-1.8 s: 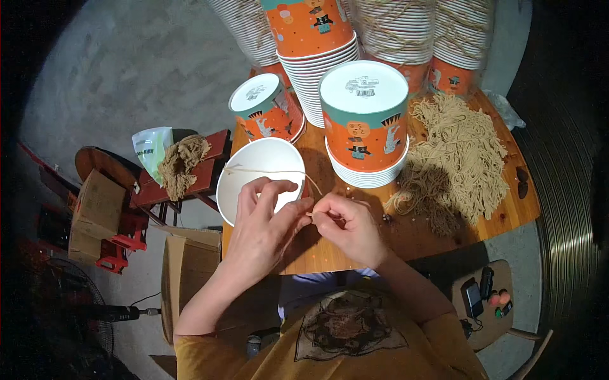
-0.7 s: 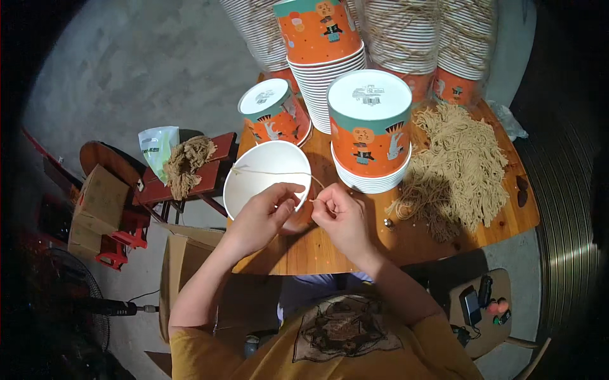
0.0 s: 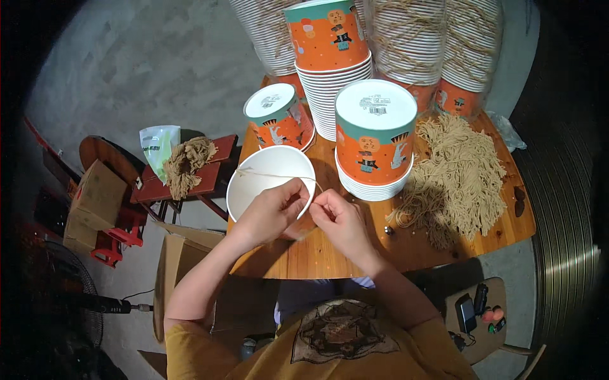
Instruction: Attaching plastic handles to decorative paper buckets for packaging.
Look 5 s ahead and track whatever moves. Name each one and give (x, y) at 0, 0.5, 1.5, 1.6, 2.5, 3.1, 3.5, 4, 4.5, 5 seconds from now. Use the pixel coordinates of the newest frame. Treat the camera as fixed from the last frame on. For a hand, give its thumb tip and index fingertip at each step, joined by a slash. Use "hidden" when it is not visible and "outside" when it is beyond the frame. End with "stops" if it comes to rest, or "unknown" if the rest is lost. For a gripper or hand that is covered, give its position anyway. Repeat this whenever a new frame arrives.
orange paper bucket with white interior: (272, 190) (275, 191) (282, 197) (282, 198) (284, 197) stops
tan twine handle: (304, 179) (309, 180) (308, 183) (310, 183) (320, 177) (315, 187) (321, 191) stops
left hand: (302, 202)/(299, 204) (300, 174)/(301, 181) (323, 203)/(329, 204) (324, 202)/(329, 204) (321, 198)/(324, 199) (329, 198)/(337, 201) (330, 191)/(341, 197) (332, 202)/(342, 198) (329, 207)/(323, 194) (326, 213)/(316, 200)
right hand: (312, 209)/(320, 208) (327, 215)/(331, 210) (316, 188)/(321, 180) (318, 187)/(322, 179) (344, 196)/(344, 193) (331, 182)/(329, 179) (341, 207)/(348, 204) (327, 218)/(332, 219) (344, 206)/(339, 190) (337, 209)/(342, 202)

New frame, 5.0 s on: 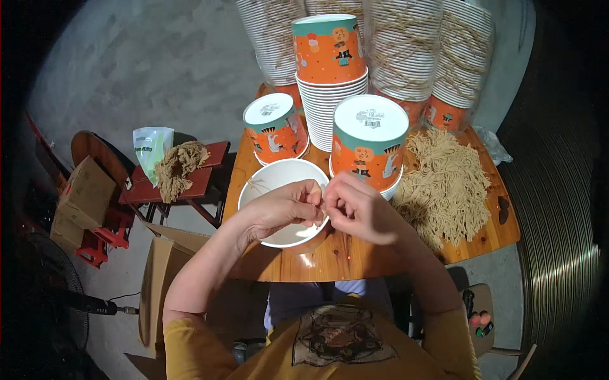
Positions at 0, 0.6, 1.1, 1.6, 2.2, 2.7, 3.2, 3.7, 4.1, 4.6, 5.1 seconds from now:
orange paper bucket with white interior: (284, 203) (284, 212) (282, 210) (284, 214) (291, 213) stops
tan twine handle: (314, 197) (317, 208) (313, 204) (316, 195) (318, 194) (314, 211) (317, 214) (321, 214) (314, 216) stops
left hand: (320, 216)/(311, 203) (321, 220)/(312, 204) (323, 220)/(320, 206) (325, 215)/(326, 179) (329, 223)/(332, 196) (326, 227)/(332, 198) (328, 228)/(337, 197) (328, 226)/(341, 202) (324, 239)/(325, 216) (333, 245)/(331, 220) (335, 235)/(333, 224)
right hand: (331, 212)/(336, 205) (331, 215)/(329, 208) (338, 213)/(342, 207) (339, 210)/(339, 204) (346, 207)/(349, 201) (335, 225)/(337, 219) (336, 225)/(339, 221) (342, 227)/(345, 224) (344, 228)/(343, 228) (345, 227)/(340, 232) (343, 230)/(339, 232)

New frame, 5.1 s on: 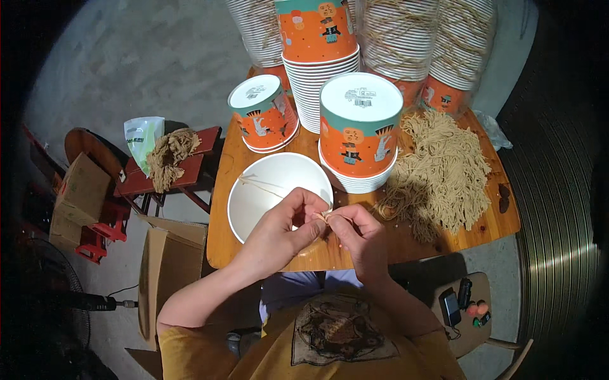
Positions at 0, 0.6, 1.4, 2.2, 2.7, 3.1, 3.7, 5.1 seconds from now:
left hand: (324, 224)/(322, 212) (321, 218)/(310, 213) (315, 218)/(320, 215) (318, 217)/(322, 214) (314, 215)/(318, 213) (317, 220)/(318, 211) (312, 218)/(309, 210) (310, 207)/(306, 192)
right hand: (332, 219)/(329, 220) (326, 221)/(333, 218) (320, 227)/(329, 220) (322, 227)/(326, 219) (319, 226)/(324, 216) (324, 221)/(329, 210) (320, 218)/(327, 213) (320, 209)/(322, 207)

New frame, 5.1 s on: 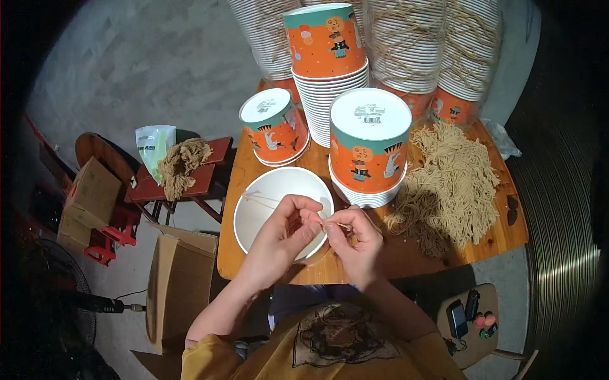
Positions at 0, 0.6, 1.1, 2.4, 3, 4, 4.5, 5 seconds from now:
tan twine handle: (304, 215) (311, 218) (313, 211) (313, 213) (315, 224) (314, 216) stops
left hand: (319, 224)/(315, 209) (329, 230)/(325, 228) (321, 223)/(323, 226) (339, 219)/(340, 223) (336, 216)/(339, 214) (328, 234)/(329, 209) stops
right hand: (328, 226)/(330, 223) (342, 221)/(335, 217) (347, 217)/(344, 213) (336, 189)/(336, 179) (320, 244)/(329, 243) (347, 225)/(351, 219) (352, 211)/(353, 209) (346, 222)/(345, 212)

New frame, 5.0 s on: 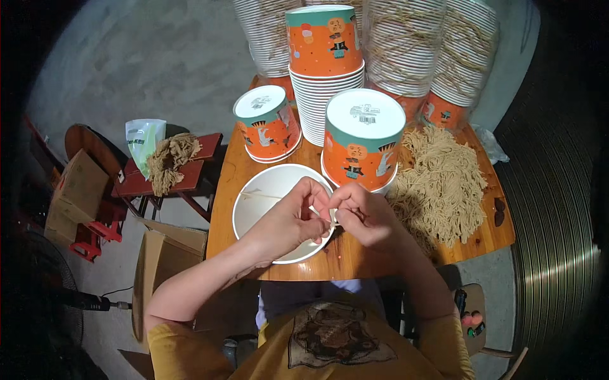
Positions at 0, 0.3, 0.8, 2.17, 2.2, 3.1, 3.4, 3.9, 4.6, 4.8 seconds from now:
orange paper bucket with white interior: (284, 214) (283, 209) stops
left hand: (326, 229)/(327, 205) (323, 213)/(319, 197) (299, 207)/(300, 194) (320, 212)/(317, 203) (321, 212)/(317, 202) (324, 208)/(319, 199) (325, 209)/(318, 200) (326, 211)/(322, 201) (322, 220)/(315, 212) (318, 217)/(315, 210)
right hand: (340, 218)/(340, 208) (329, 221)/(338, 214) (328, 219)/(335, 216) (332, 220)/(338, 212) (332, 219)/(338, 212) (334, 217)/(335, 205) (334, 216)/(333, 214) stops

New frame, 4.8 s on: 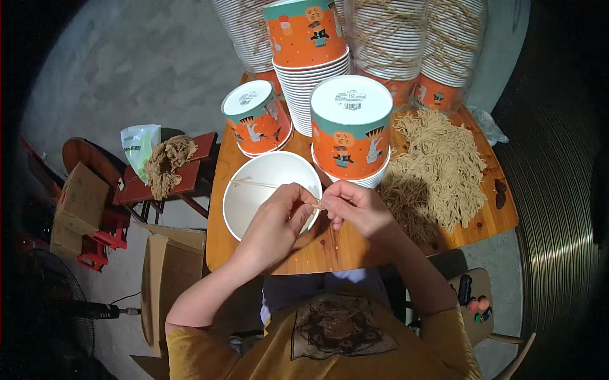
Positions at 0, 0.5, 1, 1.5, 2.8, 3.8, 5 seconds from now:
tan twine handle: (293, 195) (292, 194) (293, 196) (294, 195) (292, 196) (297, 192) (305, 188)
right hand: (325, 199)/(321, 205) (325, 201)/(323, 207) (326, 201)/(322, 209) (329, 200)/(323, 207) (328, 211)/(325, 210) stops

